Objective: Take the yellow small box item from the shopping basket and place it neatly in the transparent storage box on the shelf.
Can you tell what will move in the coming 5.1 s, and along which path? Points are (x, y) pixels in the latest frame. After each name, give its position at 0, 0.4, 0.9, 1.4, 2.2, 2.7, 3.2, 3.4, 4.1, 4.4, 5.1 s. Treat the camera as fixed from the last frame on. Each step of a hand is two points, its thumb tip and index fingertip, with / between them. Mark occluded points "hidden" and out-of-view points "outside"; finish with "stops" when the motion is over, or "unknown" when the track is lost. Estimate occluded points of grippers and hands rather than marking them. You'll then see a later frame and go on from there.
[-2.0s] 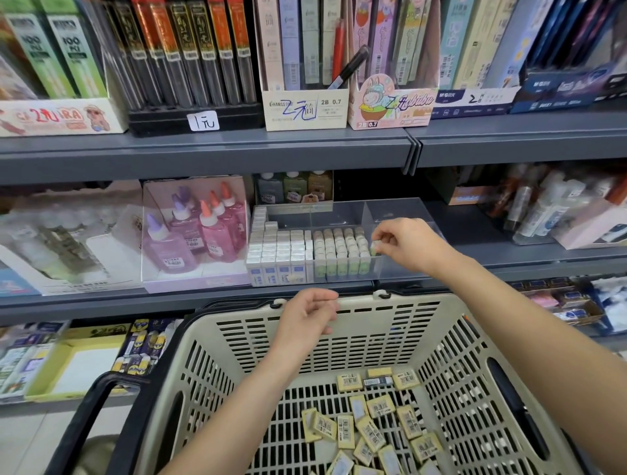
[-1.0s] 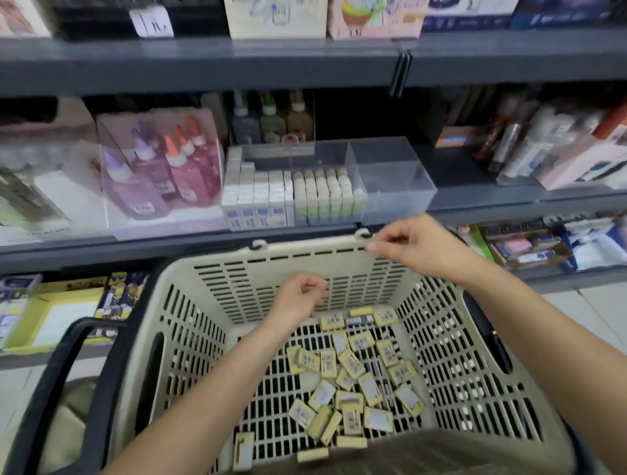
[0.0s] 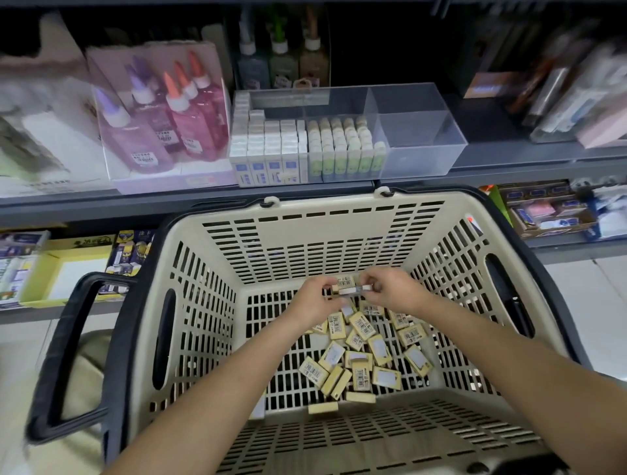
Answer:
small green and white box: (353, 289) (360, 215) (393, 105) (379, 117) (379, 146) stops
small yellow box: (337, 325) (337, 325) (337, 325) (337, 325) (337, 325) (337, 325) (335, 326) (335, 326) (371, 230) (426, 115) (406, 145)
small yellow box: (319, 326) (319, 326) (319, 326) (319, 326) (319, 326) (319, 326) (317, 326) (313, 321) (342, 212) (343, 164) (380, 160)
left hand: (345, 298)/(340, 283) (359, 228)/(365, 218) (337, 155)/(328, 124) (337, 163)/(324, 129) (330, 168)/(324, 138) (322, 285)/(321, 276) (312, 329)/(312, 318) (309, 320)/(314, 309) (346, 206)/(346, 192) (341, 162)/(334, 147) (377, 161)/(375, 147)
right hand: (361, 294)/(360, 291) (372, 216)/(370, 204) (397, 99)/(395, 97) (378, 110)/(371, 109) (387, 128)/(376, 130) (342, 295)/(342, 291) (339, 332)/(335, 308) (336, 325)/(338, 314) (374, 220)/(375, 214) (427, 113)/(430, 108) (387, 140)/(379, 138)

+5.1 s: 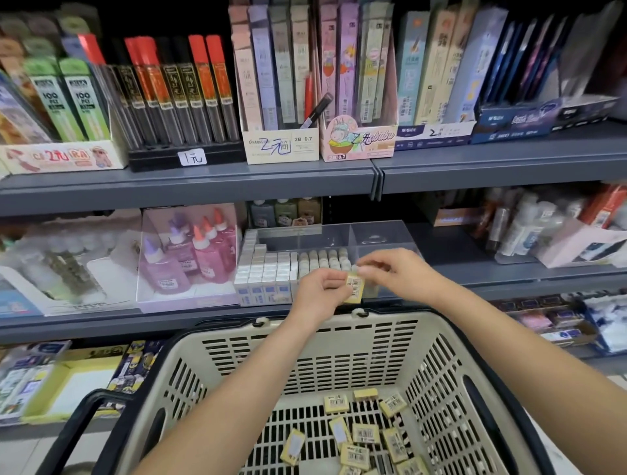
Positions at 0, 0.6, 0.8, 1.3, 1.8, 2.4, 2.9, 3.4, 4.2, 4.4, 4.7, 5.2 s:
small yellow box: (377, 273) (371, 287) stops
small yellow box: (354, 288) (372, 274) stops
small yellow box: (293, 447) (293, 447) (293, 447) (293, 447) (299, 445) (312, 444) (298, 446) (301, 445) (299, 362) (303, 319) (296, 286) (295, 285)
small yellow box: (365, 433) (365, 433) (365, 433) (365, 433) (348, 428) (326, 422) (302, 425) (304, 422) (353, 373) (367, 323) (380, 251) (370, 267)
small yellow box: (355, 456) (355, 456) (355, 456) (355, 456) (347, 450) (312, 421) (306, 432) (309, 429) (312, 361) (317, 317) (309, 283) (310, 285)
small yellow box: (349, 474) (349, 474) (349, 474) (349, 474) (349, 474) (349, 474) (346, 472) (317, 436) (321, 372) (329, 330) (323, 293) (322, 295)
left hand: (353, 288)/(351, 276) (328, 305)/(330, 298) (321, 315)/(327, 309) (295, 422)/(296, 412) (305, 455)/(303, 429) (327, 428)/(322, 427) (317, 431)/(313, 417) (324, 435)/(322, 420) (329, 370)/(328, 348) (336, 327)/(334, 307) (329, 293)/(323, 276) (329, 294)/(323, 278)
right hand: (359, 272)/(354, 269) (372, 263)/(367, 268) (378, 259)/(369, 261) (322, 401)/(326, 410) (347, 474)/(351, 441) (325, 438)/(326, 409) (343, 474)/(350, 454) (338, 412)/(338, 412) (361, 373)/(356, 364) (376, 324)/(372, 312) (387, 250)/(382, 241) (368, 258)/(363, 259)

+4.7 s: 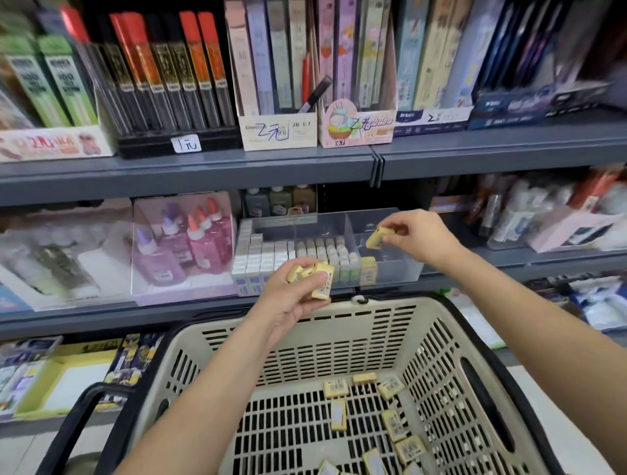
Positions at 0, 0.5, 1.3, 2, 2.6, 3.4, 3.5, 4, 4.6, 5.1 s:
small yellow box: (296, 274) (295, 274) (309, 265) (313, 263) (324, 265) (362, 259) (376, 246) (385, 270) stops
small yellow box: (377, 238) (367, 254) stops
small yellow box: (309, 271) (309, 273) (337, 263) (341, 263) (367, 236) (364, 241) stops
small yellow box: (322, 281) (321, 283) (379, 233) (371, 242) (364, 249) stops
left hand: (328, 280)/(321, 264) (328, 282)/(321, 266) (333, 258)/(330, 259) (337, 260)/(334, 258) (329, 263)/(327, 256) (353, 269)/(351, 261) (343, 270)/(342, 263) (322, 303)/(323, 293) (263, 458)/(262, 452) outside
right hand: (383, 237)/(379, 228) (364, 245)/(359, 247) (381, 232)/(387, 227) (346, 251)/(345, 262) (371, 232)/(368, 229) (365, 246)/(360, 247) (381, 235)/(378, 236) (385, 252)/(379, 260) (319, 405)/(315, 405) outside/(319, 469)

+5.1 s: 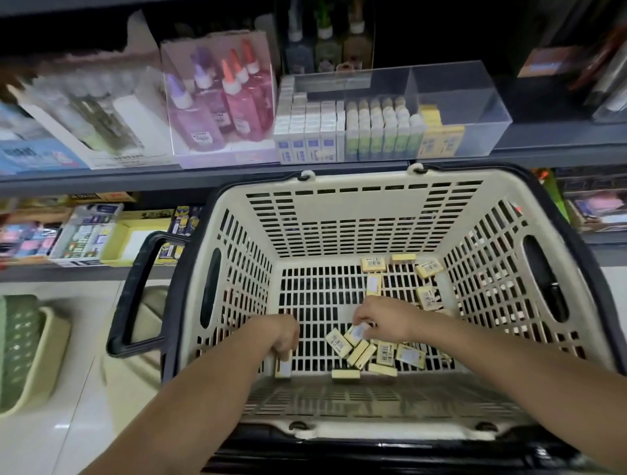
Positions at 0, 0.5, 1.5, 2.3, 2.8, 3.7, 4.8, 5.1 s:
small yellow box: (284, 365) (315, 316) (328, 293) (356, 218) (389, 134) (404, 128) (393, 123) (406, 126)
small yellow box: (357, 353) (357, 352) (343, 289) (370, 219) (412, 129) (435, 99) (452, 118) (451, 118)
small yellow box: (365, 356) (366, 356) (357, 282) (396, 226) (475, 93) hidden (452, 123) (452, 123)
left hand: (286, 355)/(293, 348) (325, 307)/(330, 303) (356, 271)/(360, 281) (384, 224)/(382, 222) (412, 129)/(407, 124) (425, 99)/(429, 102) (401, 122)/(402, 115) (406, 114)/(421, 111)
right hand: (360, 337)/(353, 323) (370, 351)/(351, 338) (360, 275)/(356, 270) (405, 226)/(400, 216) (478, 95)/(476, 88) (446, 98)/(434, 92) (451, 105)/(437, 108) (413, 109)/(403, 106)

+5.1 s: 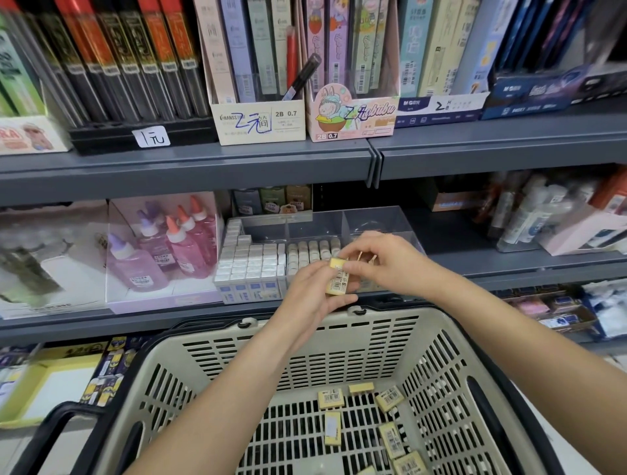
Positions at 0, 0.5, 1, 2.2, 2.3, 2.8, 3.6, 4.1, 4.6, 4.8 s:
small yellow box: (338, 277) (387, 238) (378, 251) stops
small yellow box: (362, 388) (362, 388) (362, 388) (335, 412) (318, 413) (275, 410) (262, 404) (279, 404) (318, 333) (320, 291)
small yellow box: (330, 398) (330, 398) (330, 398) (330, 398) (329, 399) (321, 405) (281, 411) (288, 412) (330, 341) (338, 294)
small yellow box: (332, 428) (332, 428) (332, 428) (332, 428) (332, 428) (332, 428) (324, 437) (303, 417) (353, 344) (389, 265)
left hand: (337, 265)/(350, 263) (325, 286)/(328, 280) (303, 312)/(309, 309) (324, 414)/(315, 402) (329, 428)/(322, 404) (280, 415)/(286, 403) (285, 416)/(281, 406) (300, 410)/(302, 397) (339, 348)/(339, 332) (340, 299)/(335, 284)
right hand: (342, 263)/(334, 258) (394, 233)/(390, 229) (382, 244)/(377, 241) (336, 424)/(336, 409) (318, 422)/(323, 410) (321, 412)/(324, 395) (321, 461)/(321, 426) (310, 410)/(311, 416) (360, 339)/(356, 335) (399, 259)/(398, 256)

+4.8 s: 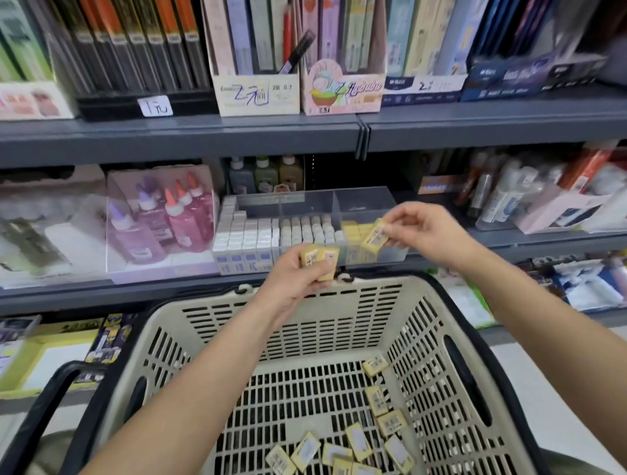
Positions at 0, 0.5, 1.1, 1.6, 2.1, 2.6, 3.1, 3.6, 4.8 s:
small yellow box: (312, 258) (302, 242) (325, 244) (331, 243) (339, 245) (381, 227) (386, 237) stops
small yellow box: (328, 262) (321, 249) (342, 252) (388, 232) (386, 250) stops
small yellow box: (375, 236) (366, 218) stops
small yellow box: (374, 364) (374, 364) (374, 364) (374, 364) (374, 364) (374, 364) (374, 364) (374, 364) (349, 380)
left hand: (330, 265)/(325, 253) (325, 248)/(317, 241) (346, 245)/(343, 238) (332, 234)/(333, 232) (343, 240)/(343, 231) (361, 247)/(361, 238) (324, 256)/(331, 252) (320, 313)/(327, 316) (281, 458)/(283, 440)
right hand: (384, 229)/(383, 227) (369, 217)/(370, 210) (345, 233)/(339, 232) (384, 223)/(383, 224) (382, 228)/(376, 236) (385, 222)/(381, 218) (384, 230)/(378, 230) (367, 262)/(369, 278) (349, 381)/(354, 373)

